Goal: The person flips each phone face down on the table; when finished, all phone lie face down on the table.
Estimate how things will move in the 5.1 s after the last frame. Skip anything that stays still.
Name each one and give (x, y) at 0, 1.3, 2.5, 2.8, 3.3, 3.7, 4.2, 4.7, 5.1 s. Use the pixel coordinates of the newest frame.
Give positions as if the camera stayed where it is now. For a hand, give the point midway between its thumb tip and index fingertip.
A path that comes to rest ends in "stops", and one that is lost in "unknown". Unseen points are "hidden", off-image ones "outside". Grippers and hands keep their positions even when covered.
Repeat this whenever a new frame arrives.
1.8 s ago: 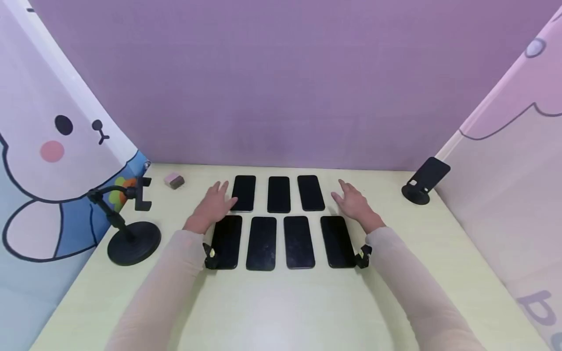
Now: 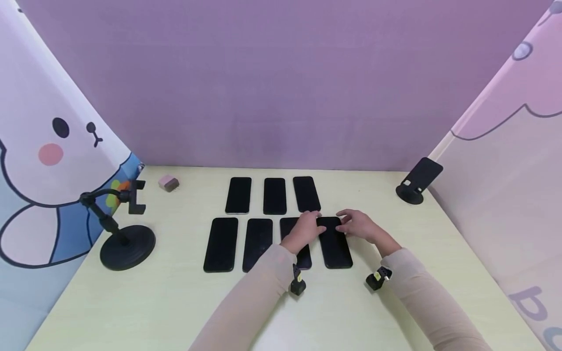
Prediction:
left hand: (322, 222) (322, 222) (329, 213) (328, 211) (324, 208) (324, 209) (321, 211) (319, 218) (319, 219)
right hand: (335, 223) (336, 217) (333, 209) (331, 209) (328, 213) (326, 216) (327, 219) stops

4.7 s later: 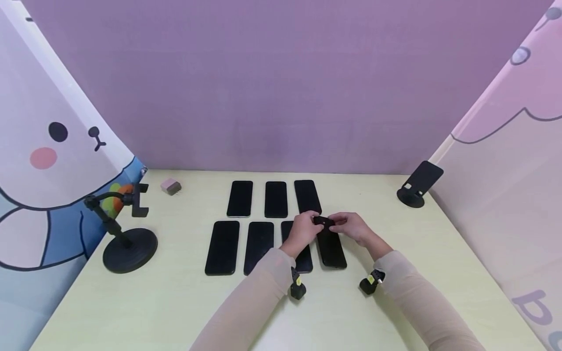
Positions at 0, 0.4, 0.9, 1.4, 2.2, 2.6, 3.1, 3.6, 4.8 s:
left hand: (320, 220) (320, 222) (322, 224) (320, 224) (286, 223) (287, 227) (288, 227) (289, 226) (296, 215)
right hand: (327, 224) (330, 225) (331, 225) (332, 225) (301, 226) (299, 227) (300, 227) (301, 224) (299, 216)

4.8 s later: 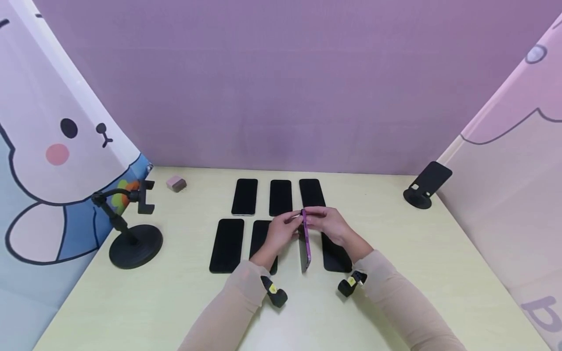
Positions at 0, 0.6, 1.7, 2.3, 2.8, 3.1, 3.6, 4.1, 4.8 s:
pink-purple phone: (305, 241) (300, 241) (299, 247) (300, 247) (299, 248) stops
left hand: (301, 215) (297, 213) (291, 225) (292, 226) (290, 225) (280, 224) (256, 224) (256, 227) (258, 228)
right hand: (304, 215) (298, 223) (301, 229) (301, 229) (302, 229) (296, 225) (271, 226) stops

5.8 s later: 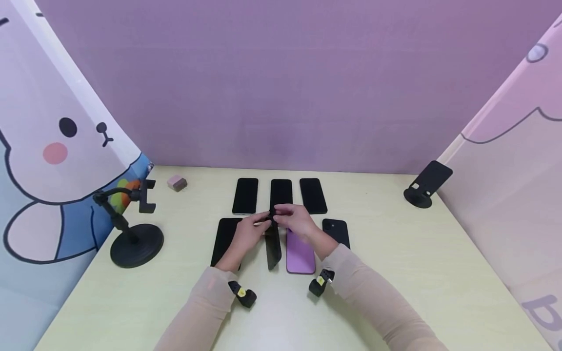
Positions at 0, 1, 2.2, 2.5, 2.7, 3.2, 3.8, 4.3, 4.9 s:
black phone: (273, 242) (269, 240) (262, 245) (263, 245) (263, 246) (261, 250) stops
left hand: (268, 217) (265, 213) (254, 223) (256, 224) (255, 224) (243, 219) (218, 224) stops
right hand: (273, 213) (268, 216) (265, 227) (266, 227) (267, 228) (254, 222) (234, 224) (233, 226) (237, 220)

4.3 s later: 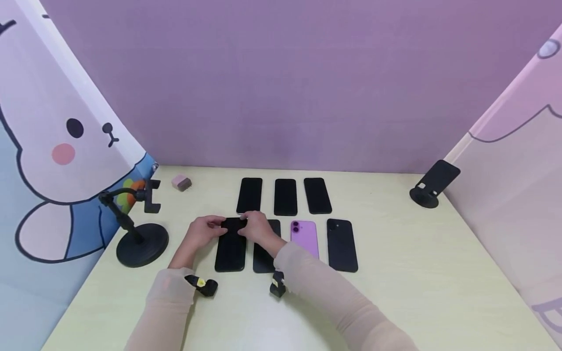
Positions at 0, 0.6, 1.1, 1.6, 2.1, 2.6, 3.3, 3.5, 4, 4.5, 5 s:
left hand: (223, 225) (224, 224) (228, 222) (233, 217) (232, 211) (225, 212) (219, 223) (219, 225) (222, 218) (238, 202) (239, 204)
right hand: (237, 226) (241, 220) (240, 215) (239, 214) (235, 215) (232, 222) (231, 227) (231, 227) (240, 218) (252, 201) (252, 203)

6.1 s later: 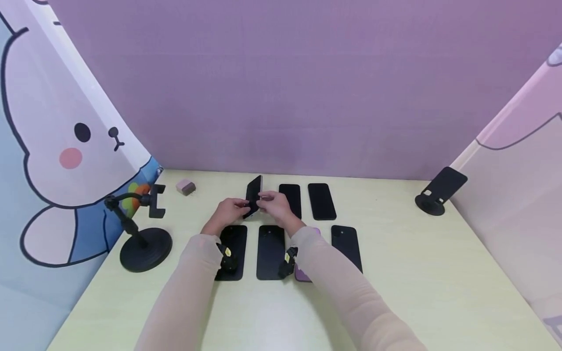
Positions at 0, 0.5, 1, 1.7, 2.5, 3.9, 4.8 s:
left hand: (247, 205) (252, 200) (252, 196) (247, 195) (239, 207) (276, 205) (282, 211)
right hand: (256, 198) (256, 195) (255, 195) (250, 205) (251, 210) (292, 206) (293, 210)

